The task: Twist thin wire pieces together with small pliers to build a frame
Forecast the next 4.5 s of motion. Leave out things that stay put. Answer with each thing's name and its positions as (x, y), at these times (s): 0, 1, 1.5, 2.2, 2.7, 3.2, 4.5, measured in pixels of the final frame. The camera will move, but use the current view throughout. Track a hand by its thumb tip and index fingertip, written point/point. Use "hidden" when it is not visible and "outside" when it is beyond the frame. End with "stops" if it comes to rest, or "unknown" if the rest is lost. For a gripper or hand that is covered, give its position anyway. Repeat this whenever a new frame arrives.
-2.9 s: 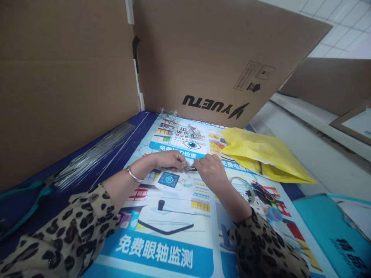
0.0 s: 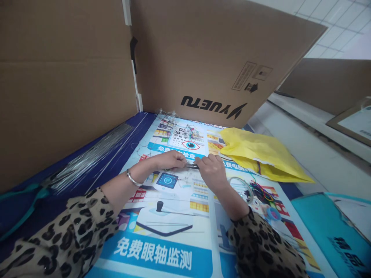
left hand: (187, 167)/(180, 169) (186, 167)/(181, 170) (185, 167)/(181, 170) (186, 167)/(181, 169) (185, 168)/(179, 170) (185, 168)/(180, 170) (187, 163)/(187, 165)

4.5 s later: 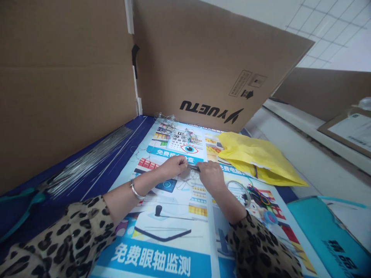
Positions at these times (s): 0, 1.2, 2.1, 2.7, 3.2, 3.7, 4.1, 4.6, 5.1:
left hand: (186, 167)/(186, 169) (185, 167)/(186, 169) (184, 163)/(180, 165) (181, 167)/(179, 168) (184, 166)/(181, 167) (184, 163)/(183, 163) (190, 169)/(187, 164) (192, 176)/(196, 172) (192, 177)/(196, 175)
right hand: (202, 169)/(199, 166) (202, 170)/(198, 168) (206, 163)/(204, 160) (201, 165)/(200, 165) (204, 166)/(202, 167) (205, 168)/(203, 167) (204, 167)/(203, 167) (200, 168)/(200, 167) (200, 168)/(199, 167)

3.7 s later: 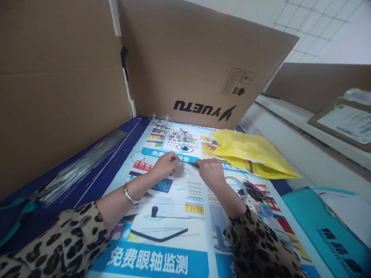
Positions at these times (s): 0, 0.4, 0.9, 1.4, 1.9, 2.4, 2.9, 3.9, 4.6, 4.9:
left hand: (179, 162)/(178, 163) (185, 168)/(182, 163) (187, 175)/(191, 171) (187, 176)/(191, 174) (187, 172)/(188, 167) (186, 170)/(187, 164) (183, 170)/(185, 161) (186, 166)/(185, 163) stops

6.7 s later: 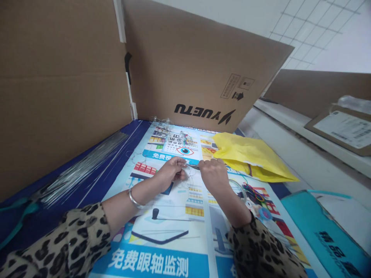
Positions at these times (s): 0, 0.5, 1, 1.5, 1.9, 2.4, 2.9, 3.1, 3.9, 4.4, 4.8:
small pliers: (198, 167) (199, 167) (198, 167) (198, 167) (199, 166) (196, 169) (195, 169) (195, 169) (193, 170) stops
thin wire frame: (186, 173) (186, 173) (186, 174) (186, 174) (188, 175) (187, 180) (185, 182) stops
left hand: (183, 171)/(185, 163) (183, 171)/(186, 165) (182, 171)/(186, 164) (183, 171)/(188, 165) (190, 168)/(192, 164) (189, 170)/(187, 171) (189, 171)/(185, 175) (187, 171)/(184, 174) stops
right hand: (204, 167)/(203, 168) (205, 168)/(204, 169) (202, 167)/(203, 170) (204, 169)/(203, 169) (203, 169)/(204, 169) (200, 171)/(200, 171) (199, 171)/(198, 172) (199, 172)/(197, 171) (198, 169)/(197, 171) (198, 171)/(197, 173) (198, 173)/(197, 175)

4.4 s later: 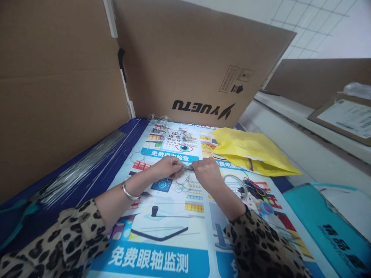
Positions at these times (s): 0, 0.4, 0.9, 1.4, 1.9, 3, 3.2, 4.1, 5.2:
small pliers: (192, 168) (191, 168) (191, 169) (190, 169) (188, 176) (191, 167) (193, 166) hidden (191, 162)
thin wire frame: (183, 178) (182, 177) (182, 178) (182, 179) (179, 187) (181, 177) (182, 176) (185, 170) (182, 169)
left hand: (184, 167)/(181, 170) (183, 166)/(180, 170) (183, 167)/(180, 170) (185, 170)/(182, 172) (179, 181)/(179, 183) (183, 170)/(180, 171) (184, 168)/(180, 170) (180, 162)/(179, 164) (180, 158)/(182, 160)

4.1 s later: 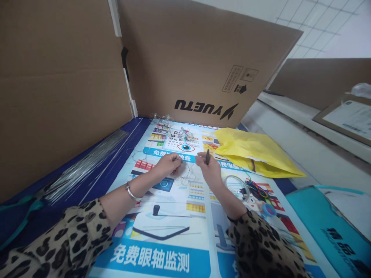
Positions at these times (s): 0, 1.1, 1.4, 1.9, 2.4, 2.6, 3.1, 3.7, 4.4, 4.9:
small pliers: hidden (193, 162) (192, 163) (191, 163) (191, 163) (193, 163) (198, 165) (193, 172) stops
left hand: (182, 161)/(181, 164) (182, 158)/(184, 160) (182, 159)/(184, 160) (182, 159)/(183, 160) (181, 160)/(183, 161) (181, 157)/(182, 159) (183, 163)/(182, 164) (180, 168)/(181, 167) (179, 170)/(181, 168) (183, 169)/(183, 168)

